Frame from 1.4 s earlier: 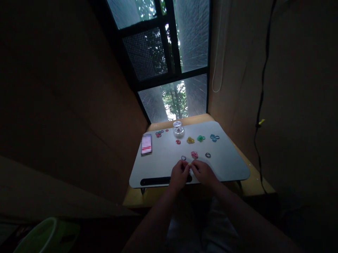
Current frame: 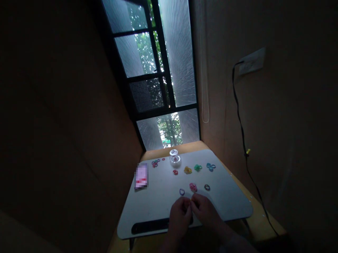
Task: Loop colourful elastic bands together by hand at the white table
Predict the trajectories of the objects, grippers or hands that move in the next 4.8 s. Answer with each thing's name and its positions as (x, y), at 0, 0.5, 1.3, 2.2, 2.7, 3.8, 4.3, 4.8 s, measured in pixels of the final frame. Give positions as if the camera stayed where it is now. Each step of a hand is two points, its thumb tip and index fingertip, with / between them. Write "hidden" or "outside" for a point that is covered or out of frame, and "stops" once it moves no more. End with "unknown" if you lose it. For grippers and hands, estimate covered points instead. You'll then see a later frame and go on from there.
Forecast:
left hand: (192, 204)/(192, 207) (190, 201)/(191, 206) (189, 203)/(190, 208) (190, 203)/(189, 209) (191, 202)/(190, 211) (193, 207)/(192, 214) (192, 204)/(191, 211) (191, 203)/(189, 208)

